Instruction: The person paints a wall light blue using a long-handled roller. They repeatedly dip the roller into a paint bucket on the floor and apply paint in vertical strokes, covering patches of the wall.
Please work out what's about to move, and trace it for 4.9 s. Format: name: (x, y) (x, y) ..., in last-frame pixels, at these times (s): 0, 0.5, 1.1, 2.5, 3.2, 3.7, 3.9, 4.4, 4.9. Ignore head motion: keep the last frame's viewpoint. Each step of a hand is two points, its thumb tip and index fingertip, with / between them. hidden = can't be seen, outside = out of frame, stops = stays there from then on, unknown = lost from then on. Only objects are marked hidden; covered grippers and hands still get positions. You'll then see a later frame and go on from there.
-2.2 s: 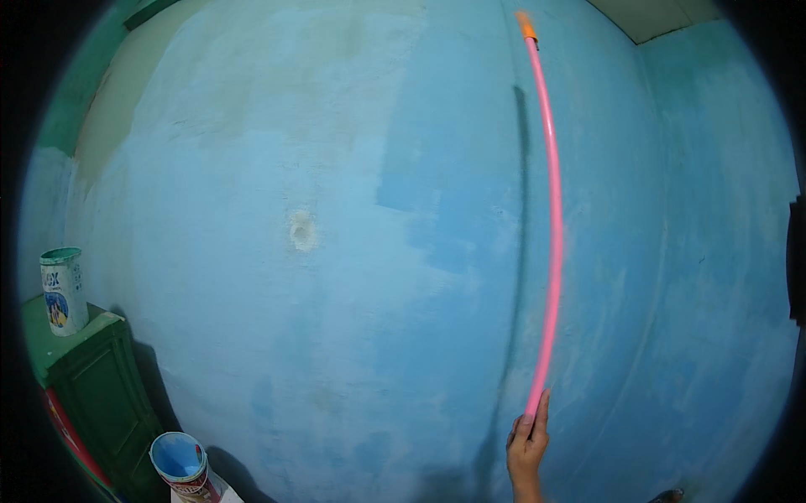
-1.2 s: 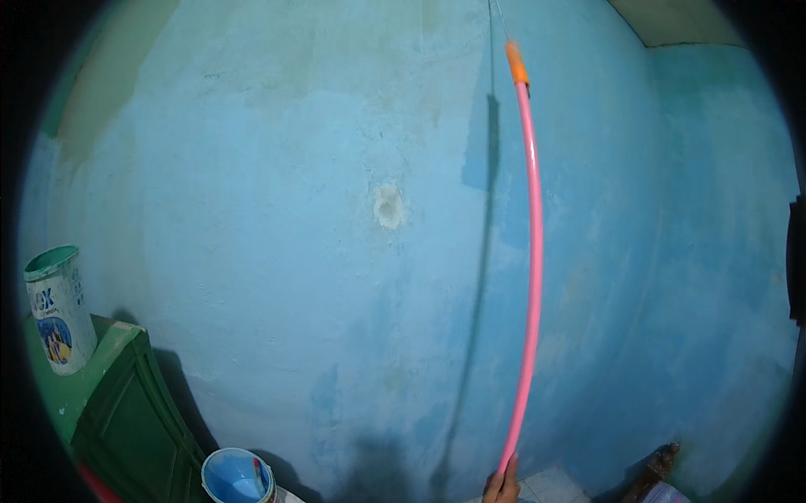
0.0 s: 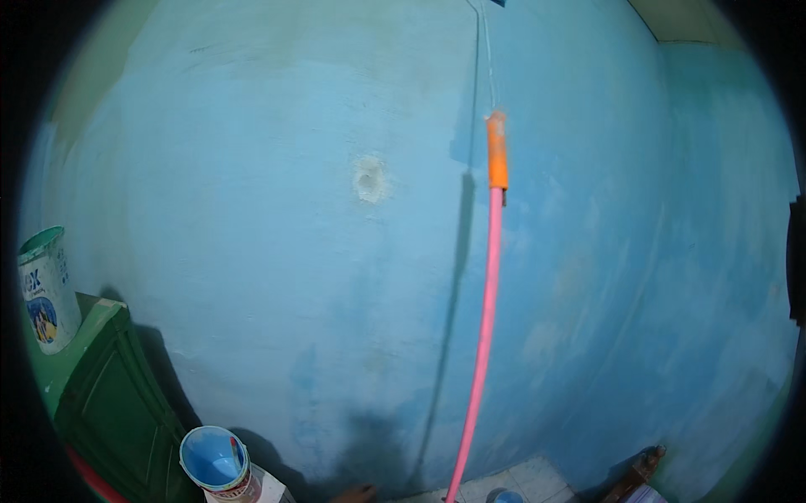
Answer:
paint roller with long pink pole: (492, 258) (454, 348) (492, 410) (515, 367) (585, 78) (598, 7) outside outside outside
left hand: (381, 482)/(381, 487) (471, 380)/(479, 375) (522, 425)/(521, 419) (567, 334)/(564, 327) (513, 295)/(492, 266) (389, 397)/(381, 385) (367, 410)/(365, 404) (323, 433)/(325, 426) (303, 443)/(306, 440)
right hand: outside/(443, 501) outside (486, 491)/(489, 493) (502, 502)/(501, 498) (542, 310)/(547, 284) (565, 109)/(561, 97) (544, 72)/(545, 64) (498, 33)/(507, 30) (448, 6)/(466, 3)

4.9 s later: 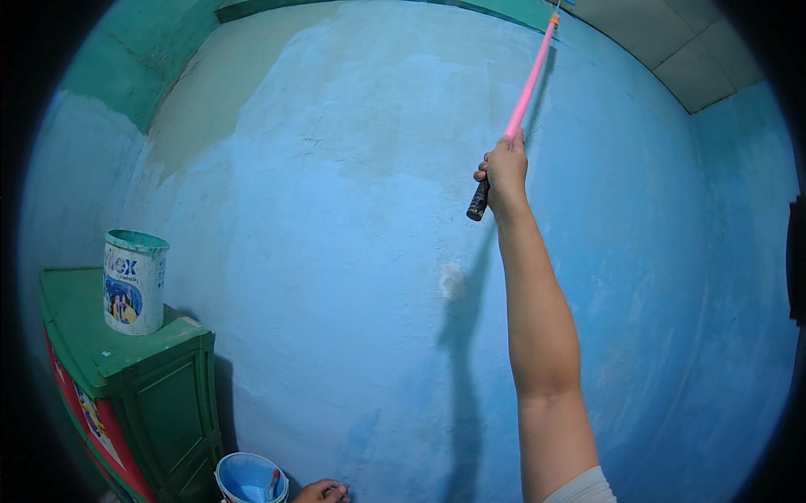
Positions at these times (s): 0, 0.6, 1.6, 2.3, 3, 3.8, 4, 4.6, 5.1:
paint roller with long pink pole: (538, 65) (536, 69) (523, 59) (497, 53) (528, 65) (511, 47) (499, 45) (478, 40) (485, 43)
left hand: (342, 490)/(344, 489) (338, 498)/(343, 501) (339, 502)/outside outside outside outside outside outside outside
right hand: (505, 138)/(518, 131) (510, 148)/(522, 141) (498, 149)/(509, 141) (480, 152)/(491, 143) (501, 162)/(512, 153) (490, 167)/(504, 151) (485, 167)/(497, 149) (480, 162)/(489, 142) (496, 173)/(502, 150)

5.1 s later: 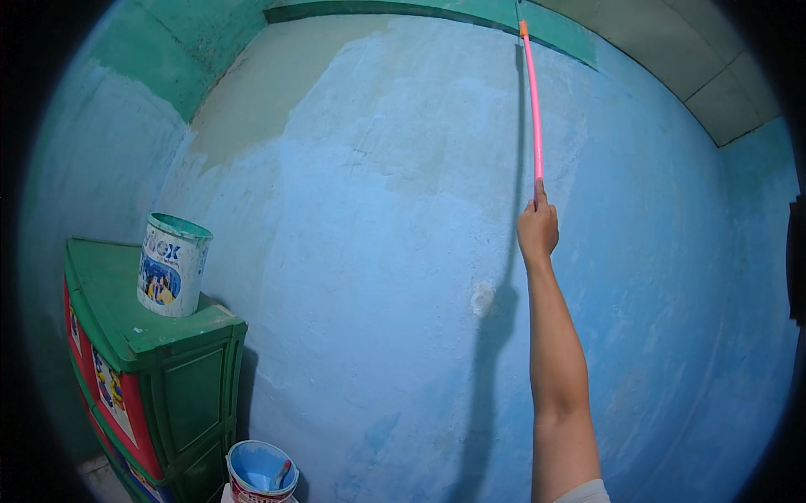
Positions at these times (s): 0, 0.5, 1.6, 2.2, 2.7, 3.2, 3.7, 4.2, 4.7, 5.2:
paint roller with long pink pole: (533, 78) (538, 81) (568, 120) (567, 127) (559, 129) (558, 107) (528, 93) (530, 91) (458, 85) (491, 70)
right hand: (533, 203)/(541, 182) (541, 210)/(549, 187) (565, 254)/(572, 232) (561, 271)/(569, 249) (556, 283)/(565, 260) (561, 241)/(568, 220) (543, 227)/(548, 203) (536, 221)/(542, 199) (483, 227)/(488, 199) (520, 191)/(521, 167)

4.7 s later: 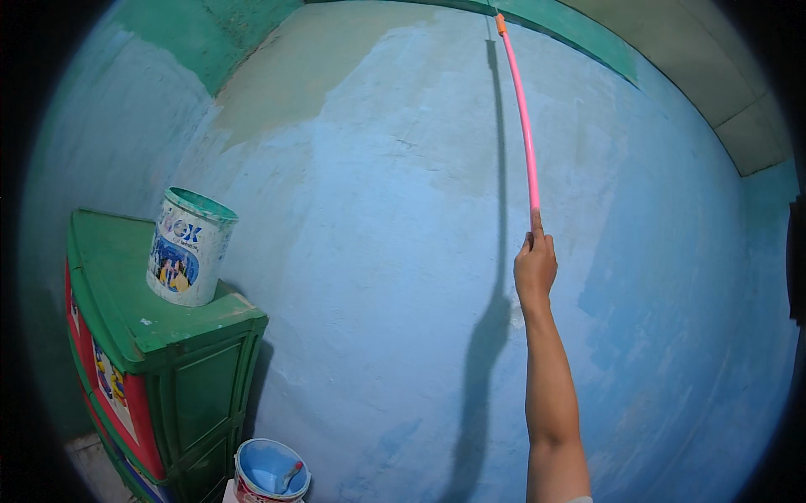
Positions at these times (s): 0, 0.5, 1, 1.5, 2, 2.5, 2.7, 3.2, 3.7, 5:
paint roller with long pink pole: (519, 88) (550, 77) (585, 94) (549, 87) (569, 163) (555, 168) (540, 141) (522, 195) (454, 307) outside
left hand: outside outside outside outside outside outside outside (371, 479)/(370, 483) (527, 379)/(517, 361) (474, 429)/(452, 416)
right hand: (531, 237)/(539, 209) (567, 203)/(571, 179) (592, 220)/(598, 197) (566, 228)/(572, 201) (557, 359)/(569, 333) (535, 372)/(550, 346) (532, 337)/(543, 309) (477, 444)/(483, 430) outside outside

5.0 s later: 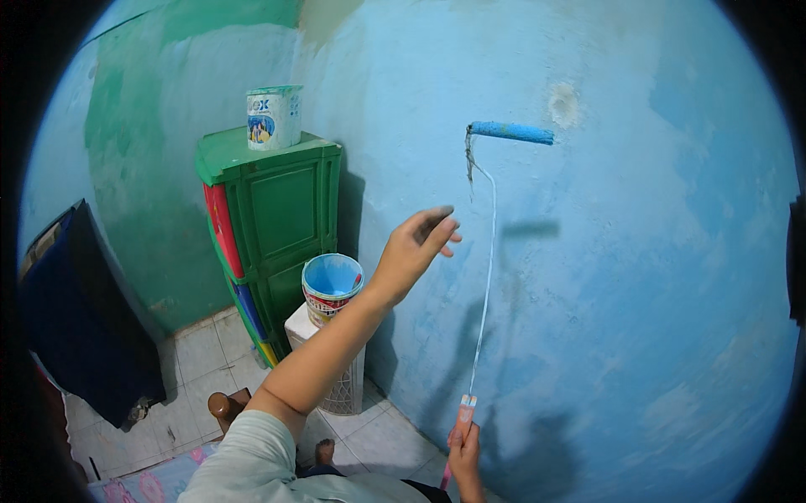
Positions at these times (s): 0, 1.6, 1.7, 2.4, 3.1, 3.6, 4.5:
paint roller with long pink pole: (458, 440) (466, 449) stops
left hand: (450, 224)/(452, 215) (482, 175)/(473, 173) (481, 174)/(472, 173) (499, 166)/(491, 169) (469, 162)/(477, 177) (490, 165)/(485, 172) (463, 154)/(469, 161)
right hand: (457, 429)/(459, 427) (460, 446)/(465, 442) (460, 447)/(465, 443) (465, 447)/(468, 445) stops

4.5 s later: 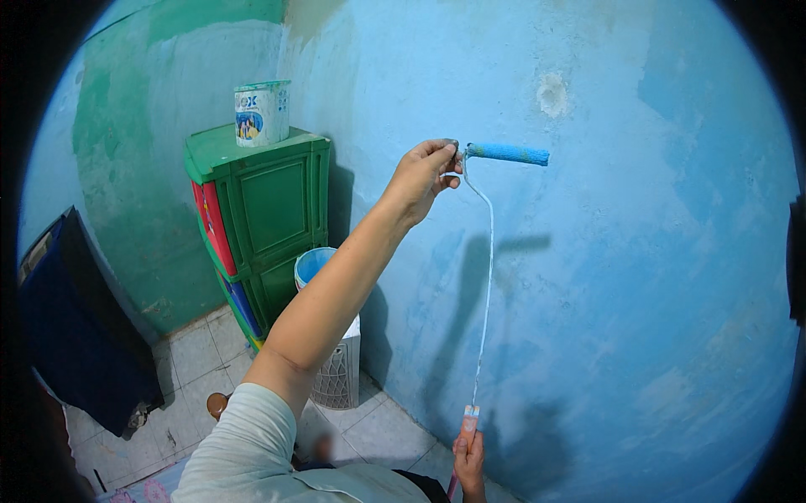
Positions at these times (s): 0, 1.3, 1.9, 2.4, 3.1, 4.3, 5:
paint roller with long pink pole: (466, 439) (470, 460) (501, 467) (549, 479) outside hidden outside
left hand: (451, 144)/(458, 151) (447, 206)/(449, 217) (401, 390)/(396, 385) (438, 430)/(444, 420) outside (419, 449)/(410, 443) (436, 451)/(426, 449)
right hand: (462, 437)/(463, 439) (467, 455)/(469, 449) (490, 465)/(501, 458) (536, 469)/(551, 467) outside unknown

